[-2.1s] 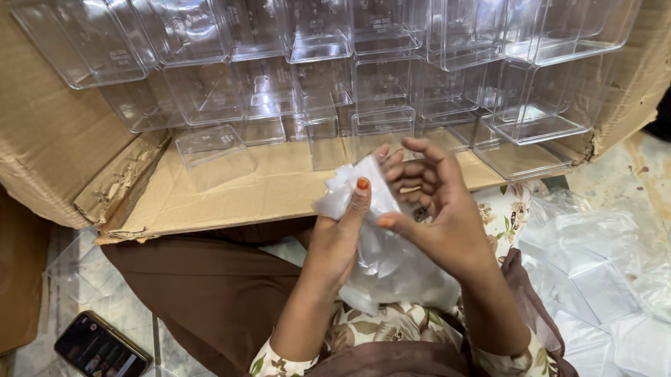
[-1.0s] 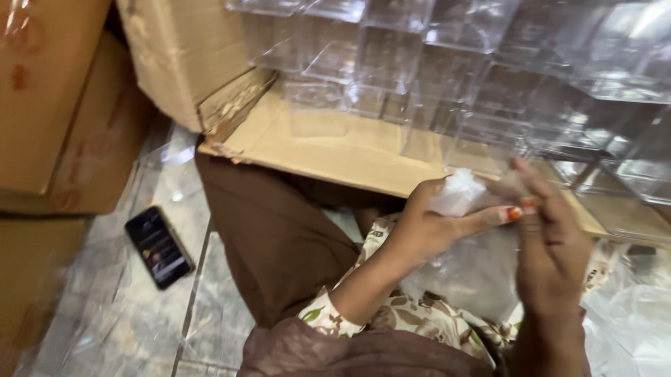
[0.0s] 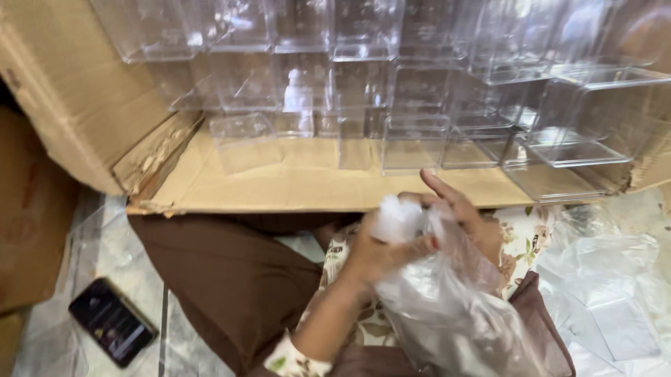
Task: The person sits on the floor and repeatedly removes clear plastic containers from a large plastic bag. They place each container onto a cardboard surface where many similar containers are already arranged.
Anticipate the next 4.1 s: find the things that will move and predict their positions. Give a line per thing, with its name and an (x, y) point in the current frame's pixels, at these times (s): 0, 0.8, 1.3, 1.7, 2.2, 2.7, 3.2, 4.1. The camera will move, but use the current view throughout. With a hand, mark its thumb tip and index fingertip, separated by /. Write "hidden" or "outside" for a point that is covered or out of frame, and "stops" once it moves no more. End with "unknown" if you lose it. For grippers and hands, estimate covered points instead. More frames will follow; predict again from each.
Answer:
bundle of thin plastic bags: (404, 246) (379, 267) (345, 226) (341, 228) (357, 244) (382, 231) (355, 260) (335, 240)
clear plastic container: (414, 143) (414, 143) (414, 143) (412, 165) (428, 209) (415, 328) (586, 300) hidden
thin clear plastic bag: (461, 309) (459, 193) (453, 200) (425, 200) (452, 234) (417, 302) (587, 295) hidden
left hand: (427, 235)/(420, 210) (379, 217)/(369, 189) (380, 192)/(373, 178) (371, 164)/(372, 158) (385, 173)/(386, 182) (434, 207)/(453, 185) (362, 201)/(369, 190) (293, 165)/(307, 143)
right hand: (428, 249)/(430, 212) (460, 160)/(454, 155) (448, 171)/(445, 165) (446, 163)/(445, 154) (469, 178)/(454, 176) (458, 246)/(444, 236) (600, 267)/(595, 244) (383, 153)/(379, 147)

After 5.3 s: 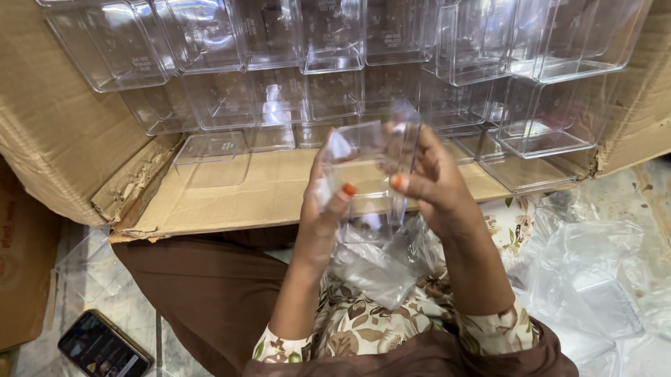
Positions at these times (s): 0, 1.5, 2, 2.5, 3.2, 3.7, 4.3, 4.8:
bundle of thin plastic bags: (362, 251) (353, 242) (365, 232) (370, 241) (364, 240) (337, 235) (389, 267) (343, 232)
clear plastic container: (369, 168) (424, 151) (387, 143) (387, 143) (387, 143) (387, 143) (387, 143) (387, 153)
thin clear plastic bag: hidden hidden hidden hidden (387, 241) (403, 289) (336, 276) (375, 138)
left hand: (349, 190)/(336, 137) (350, 194)/(335, 158) (351, 176)/(354, 145) (389, 199)/(388, 182) (371, 195)/(360, 182) (370, 217)/(350, 200) (350, 197)/(357, 189) (350, 136)/(341, 128)
right hand: (395, 185)/(399, 121) (390, 170)/(467, 128) (385, 166)/(423, 122) (406, 182)/(396, 145) (402, 193)/(404, 150) (404, 201)/(394, 192) (407, 179)/(396, 173) (422, 132)/(424, 109)

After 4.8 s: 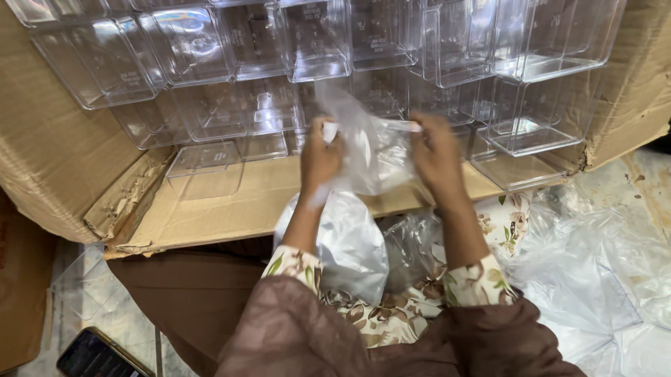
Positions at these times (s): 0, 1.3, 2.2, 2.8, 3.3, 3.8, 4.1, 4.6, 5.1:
bundle of thin plastic bags: (341, 236) (323, 206) (400, 234) (376, 223) (364, 236) (319, 263) (393, 269) (341, 299) (344, 232)
clear plastic container: (380, 155) (370, 276) (617, 306) hidden hidden hidden hidden hidden hidden
clear plastic container: (375, 137) (375, 137) (375, 137) (375, 137) (375, 137) (375, 137) (375, 137) (375, 137) (378, 153)
thin clear plastic bag: (367, 141) (370, 260) (618, 301) hidden hidden hidden hidden hidden hidden
thin clear plastic bag: hidden hidden hidden hidden (384, 231) (424, 263) (543, 214) (414, 216) (383, 156)
left hand: (342, 140)/(334, 133) (359, 164)/(354, 143) (385, 180)/(402, 179) (384, 198)/(386, 180) (361, 194)/(355, 180) (269, 225)/(276, 193) (391, 217)/(382, 190) (309, 220)/(327, 217) (339, 142)/(326, 136)
right hand: (414, 133)/(414, 110) (394, 222)/(372, 215) (430, 224)/(456, 161) (395, 179)/(393, 145) (411, 199)/(402, 179) (426, 192)/(425, 193) (388, 207)/(388, 198) (459, 204)/(448, 194) (405, 148)/(418, 146)

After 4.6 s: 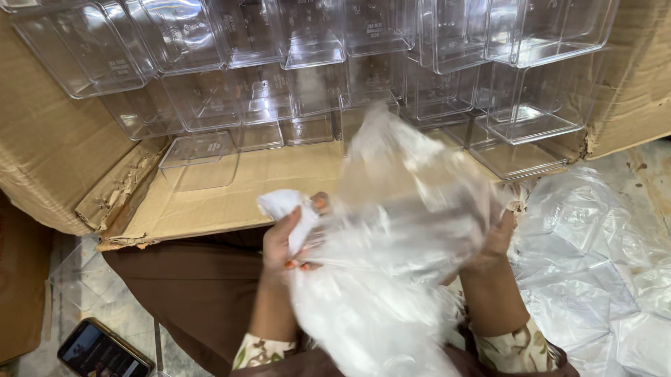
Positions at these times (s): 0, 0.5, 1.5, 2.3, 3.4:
bundle of thin plastic bags: (335, 288) (340, 222) (362, 254) (379, 209) (376, 236)
clear plastic container: (367, 126) (374, 142) (413, 187) (407, 305) (558, 287)
thin clear plastic bag: (409, 204) (379, 145) (439, 190) (409, 284) (558, 281)
left hand: (304, 210)/(321, 206) (333, 131)/(321, 125) (362, 171)/(364, 160) (393, 208)/(395, 185) (401, 210)/(398, 180)
right hand: (454, 192)/(443, 182) (401, 137)/(414, 135) (459, 159)/(447, 156) (423, 227)/(403, 208) (406, 188)/(400, 146)

